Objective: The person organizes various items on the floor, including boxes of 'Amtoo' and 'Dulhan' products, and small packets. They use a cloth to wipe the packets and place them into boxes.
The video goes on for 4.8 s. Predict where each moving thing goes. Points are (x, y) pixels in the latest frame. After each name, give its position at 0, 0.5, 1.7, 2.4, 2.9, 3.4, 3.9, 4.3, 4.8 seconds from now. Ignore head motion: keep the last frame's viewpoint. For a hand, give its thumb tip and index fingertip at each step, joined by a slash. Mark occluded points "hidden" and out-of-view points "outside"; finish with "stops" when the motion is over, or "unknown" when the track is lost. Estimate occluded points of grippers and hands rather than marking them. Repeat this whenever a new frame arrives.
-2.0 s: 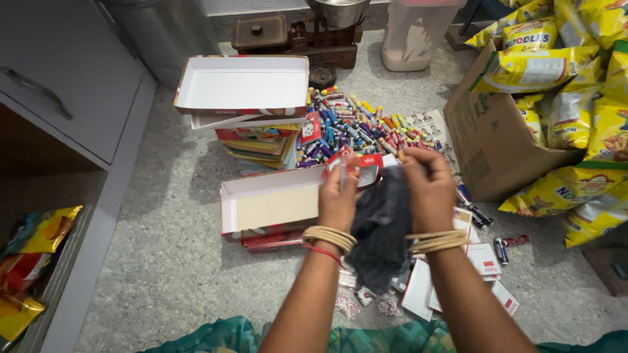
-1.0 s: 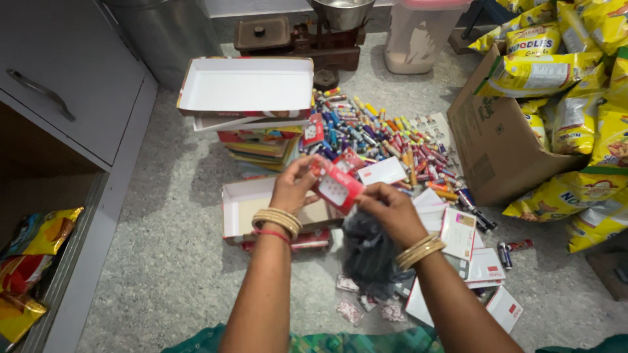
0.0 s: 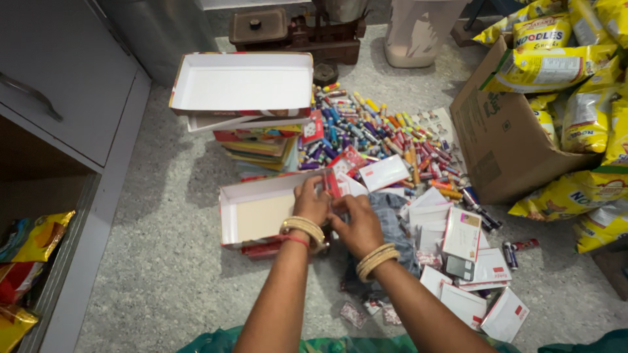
dark grey checked cloth: (390, 235) (390, 235) (390, 235) (390, 235) (390, 235) (403, 242) (424, 255) (414, 235) (411, 235)
red Tohfa bindi packet with white back: (384, 174) (384, 174) (388, 167) (381, 181) (384, 170) (404, 175) (405, 172) (426, 185) (428, 171)
left hand: (327, 194)/(319, 178) (333, 194)/(322, 176) (387, 182)/(379, 172) (376, 181)/(357, 171) (386, 176)/(354, 170) (372, 166)/(371, 162) (374, 154)/(377, 146) (375, 167)/(378, 159) (362, 161)/(364, 152)
right hand: (331, 219)/(337, 205) (332, 216)/(342, 196) (395, 179)/(410, 172) (396, 194)/(402, 186) (387, 186)/(394, 175) (407, 168)/(406, 163) (412, 151)/(408, 126) (441, 160)/(438, 147) (445, 165)/(447, 147)

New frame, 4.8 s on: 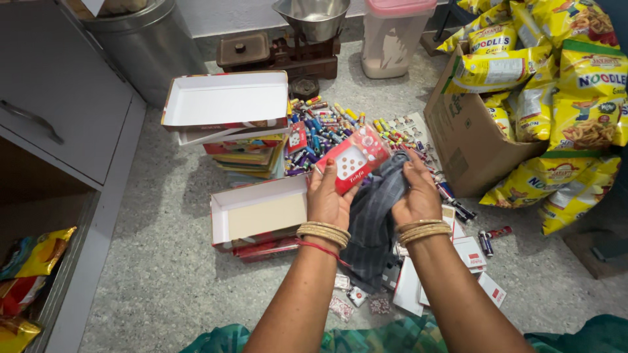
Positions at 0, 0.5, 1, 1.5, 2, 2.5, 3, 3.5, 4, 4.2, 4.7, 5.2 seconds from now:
dark grey checked cloth: (374, 226) (369, 237) (364, 240) (365, 236) (364, 242) (373, 243) (363, 245) (366, 223) (389, 224) (392, 224) (383, 229) (371, 233)
red Tohfa bindi packet with white back: (353, 160) (376, 156) (374, 145) (355, 146) (343, 156) (351, 163) (363, 186) (344, 168) (382, 181) (380, 183) (372, 179) (364, 171)
left hand: (330, 163)/(333, 156) (349, 168)/(353, 166) (347, 170)/(345, 167) (349, 170)/(347, 170) (341, 162)/(340, 155) (360, 174)/(349, 161) (341, 171)/(344, 170) (328, 168)/(332, 156) (376, 180)/(380, 165) (363, 182)/(367, 167) (350, 182)/(350, 171) (336, 176)/(338, 166)
right hand: (406, 163)/(407, 146) (385, 166)/(384, 156) (369, 173)/(368, 164) (370, 173)/(369, 168) (359, 192)/(357, 178) (383, 167)/(383, 151) (377, 185)/(369, 179) (372, 173)/(374, 147) (415, 159)/(409, 145) (422, 165)/(401, 160) (417, 170)/(397, 166) (386, 181)/(383, 173)

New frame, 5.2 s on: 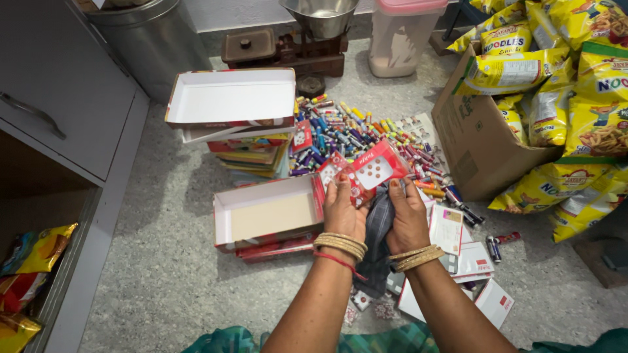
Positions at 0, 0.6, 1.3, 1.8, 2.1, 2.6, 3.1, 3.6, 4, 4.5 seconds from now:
dark grey checked cloth: (378, 235) (374, 236) (375, 249) (365, 249) (377, 244) (390, 236) (376, 240) (387, 239) (382, 239) (380, 239)
red Tohfa bindi packet with white back: (373, 172) (383, 165) (349, 187) (345, 178) (360, 184) (381, 182) (378, 172) (386, 169) (378, 166) (388, 163)
left hand: (344, 177)/(345, 166) (360, 177)/(358, 171) (341, 166)/(345, 164) (321, 165)/(325, 155) (335, 168)/(341, 162) (363, 184)/(365, 176) (358, 179)/(359, 170) (373, 185)/(373, 177) (370, 186)/(365, 176) (366, 181)/(369, 177)
right hand: (395, 182)/(392, 174) (383, 189)/(385, 177) (375, 194)/(370, 190) (361, 197)/(357, 183) (386, 198)/(378, 186) (411, 175)/(410, 175) (374, 193)/(378, 184) (404, 177)/(403, 175) (384, 190)/(388, 183) (396, 185)/(394, 178)

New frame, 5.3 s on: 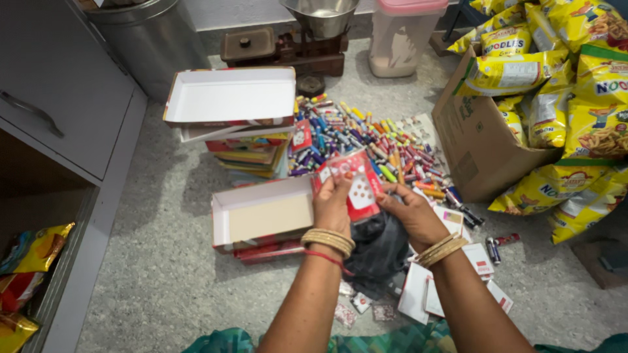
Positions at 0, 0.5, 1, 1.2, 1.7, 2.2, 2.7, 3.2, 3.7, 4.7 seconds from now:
dark grey checked cloth: (378, 253) (372, 239) (388, 236) (373, 249) (362, 234) stops
red Tohfa bindi packet with white back: (353, 186) (339, 176) (370, 187) (350, 187) (314, 194) (310, 197) (313, 199) (316, 198) (314, 195) (315, 200)
left hand: (347, 176)/(351, 170) (348, 180)/(347, 175) (366, 185)/(368, 177) (336, 179)/(339, 172) (301, 184)/(290, 178) (300, 181)/(287, 175) (314, 191)/(296, 186) (316, 194)/(304, 185) (315, 189)/(311, 181) (312, 199)/(309, 184)
right hand: (381, 200)/(377, 193) (368, 197)/(363, 167) (401, 185)/(390, 183) (380, 196)/(374, 198) (328, 225)/(331, 217) (316, 219)/(320, 207) (324, 219)/(329, 202) (318, 221)/(331, 201) (319, 219)/(333, 200) (339, 224)/(350, 213)

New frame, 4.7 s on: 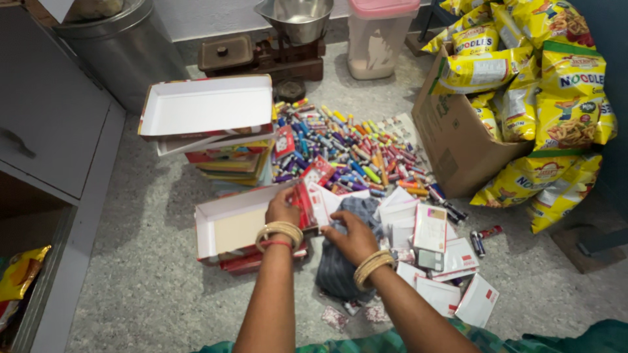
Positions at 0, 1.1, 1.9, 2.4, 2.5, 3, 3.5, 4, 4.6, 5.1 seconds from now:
dark grey checked cloth: (345, 250) (383, 237) (376, 241) (381, 252) (388, 239) (358, 244) (354, 257) (357, 249) (353, 243) (358, 179)
red and gold bindi packet with white back: (430, 228) (426, 217) (342, 181) (369, 195) (378, 195) (361, 184) (335, 200) (333, 187) (346, 178) (338, 167)
left hand: (297, 205)/(293, 189) (394, 237)/(389, 225) (334, 176)/(334, 161) (360, 191)/(367, 175) (364, 190)/(371, 174) (342, 186)/(339, 175) (331, 176)/(327, 169) (317, 175)/(317, 169) (324, 182)/(325, 171) (337, 189)/(335, 172)
right hand: (323, 229)/(335, 217) (422, 232)/(445, 220) (387, 192)/(396, 168) (388, 172)/(382, 154) (406, 169)/(396, 159) (367, 192)/(367, 179) (354, 198)/(347, 195) (363, 192)/(355, 185) (374, 190)/(367, 181) (344, 196)/(339, 172)

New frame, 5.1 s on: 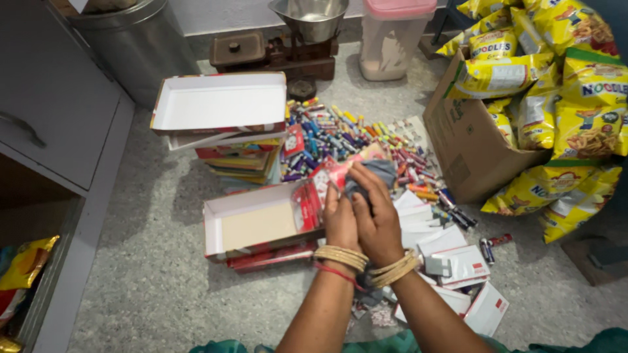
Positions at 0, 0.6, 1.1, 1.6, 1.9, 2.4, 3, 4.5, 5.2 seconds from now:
dark grey checked cloth: (378, 181) (392, 233) (370, 231) (365, 241) (379, 235) (367, 244) (373, 257) (375, 244) (373, 257)
red and gold bindi packet with white back: (351, 169) (380, 190) (358, 186) (362, 181) (356, 182) (354, 178) (364, 199) (362, 178) (354, 181)
left hand: (348, 190)/(346, 173) (364, 194)/(366, 182) (335, 191)/(331, 179) (337, 189)/(340, 183) (337, 188)/(340, 188) (362, 197)/(360, 182) (346, 188)/(349, 184) (352, 192)/(348, 181) (361, 193)/(351, 185)
right hand: (357, 197)/(352, 173) (429, 180)/(414, 171) (377, 198)/(381, 184) (368, 202)/(372, 193) (408, 179)/(415, 168) (359, 199)/(353, 180) (393, 191)/(387, 190) (378, 196)/(375, 188) (372, 195)/(372, 175)

